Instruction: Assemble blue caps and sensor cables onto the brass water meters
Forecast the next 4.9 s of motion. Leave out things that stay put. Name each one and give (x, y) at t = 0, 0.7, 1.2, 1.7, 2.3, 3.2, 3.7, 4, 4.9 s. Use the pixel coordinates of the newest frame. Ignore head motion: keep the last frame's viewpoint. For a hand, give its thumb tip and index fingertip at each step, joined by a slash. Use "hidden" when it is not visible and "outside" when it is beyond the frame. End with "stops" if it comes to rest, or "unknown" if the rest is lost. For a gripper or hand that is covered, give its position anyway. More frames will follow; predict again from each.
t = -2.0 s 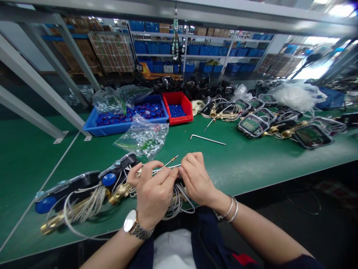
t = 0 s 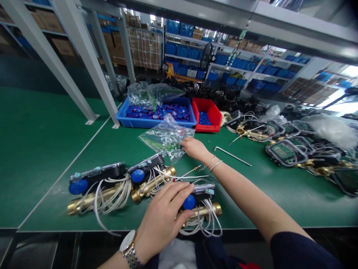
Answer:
brass water meter with blue cap: (196, 205) (195, 205) (204, 213) (216, 221) (206, 210) (205, 210) (205, 210) (208, 210) (221, 215)
left hand: (190, 211)/(195, 187) (190, 209)/(194, 185) (183, 191)/(184, 196) (197, 196)/(195, 203) (193, 207)/(188, 185) (193, 207)/(188, 185) (192, 206)/(188, 184) (194, 205)/(191, 185) (211, 218)/(212, 222)
right hand: (184, 147)/(181, 147) (183, 136)/(183, 139) (220, 172)/(218, 174) (218, 189)/(213, 189) (203, 173)/(197, 178) (200, 174)/(196, 178) (199, 178)/(195, 182) (196, 175)/(188, 171) (230, 182)/(224, 179)

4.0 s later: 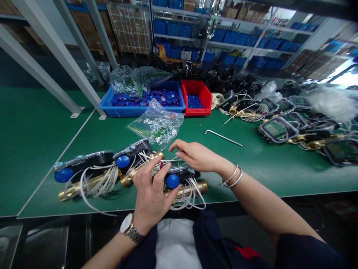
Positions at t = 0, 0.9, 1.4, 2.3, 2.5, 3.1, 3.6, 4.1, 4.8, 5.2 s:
brass water meter with blue cap: (181, 185) (187, 187) (187, 187) (187, 187) (187, 187) (187, 195) (185, 197) (183, 201) (181, 193) (180, 190)
small clear plastic wire seal: hidden (207, 155) (202, 172) (199, 177) (196, 178) (191, 181) hidden hidden (184, 172) hidden
left hand: (176, 183)/(169, 165) (187, 192)/(187, 196) (184, 182)/(185, 184) (187, 182)/(187, 186) (189, 184)/(191, 185) (182, 183)/(192, 173) (180, 183)/(188, 177) (179, 178)/(185, 172) (179, 172)/(187, 166) (180, 172)/(186, 169)
right hand: (177, 156)/(169, 153) (204, 157)/(200, 156) (205, 176)/(198, 167) (200, 185)/(198, 174) (198, 186)/(195, 168) (195, 184)/(190, 174) (192, 181)/(191, 189) (188, 175)/(188, 182) (186, 173)/(184, 172) (185, 174)/(183, 177)

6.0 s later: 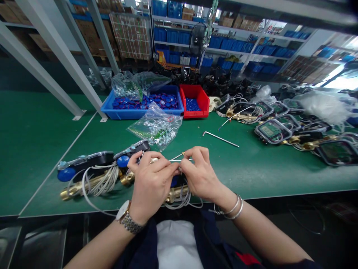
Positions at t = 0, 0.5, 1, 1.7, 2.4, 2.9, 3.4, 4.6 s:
brass water meter with blue cap: (178, 187) (176, 188) (176, 187) (180, 183) (198, 187) (184, 186) (183, 193) outside
small clear plastic wire seal: hidden hidden (177, 170) hidden hidden (179, 180) (174, 209) outside
left hand: (177, 169)/(182, 166) (176, 169)/(180, 167) (176, 170)/(179, 168) (172, 192)/(162, 182) (190, 209)/(179, 174) (184, 202)/(173, 181) (179, 222)/(171, 182) outside/(81, 254)
right hand: (183, 168)/(183, 172) (182, 168)/(182, 172) (179, 172)/(178, 170) (195, 162)/(191, 169) (221, 169)/(207, 173) (205, 177)/(199, 173) (198, 179)/(193, 176) unknown

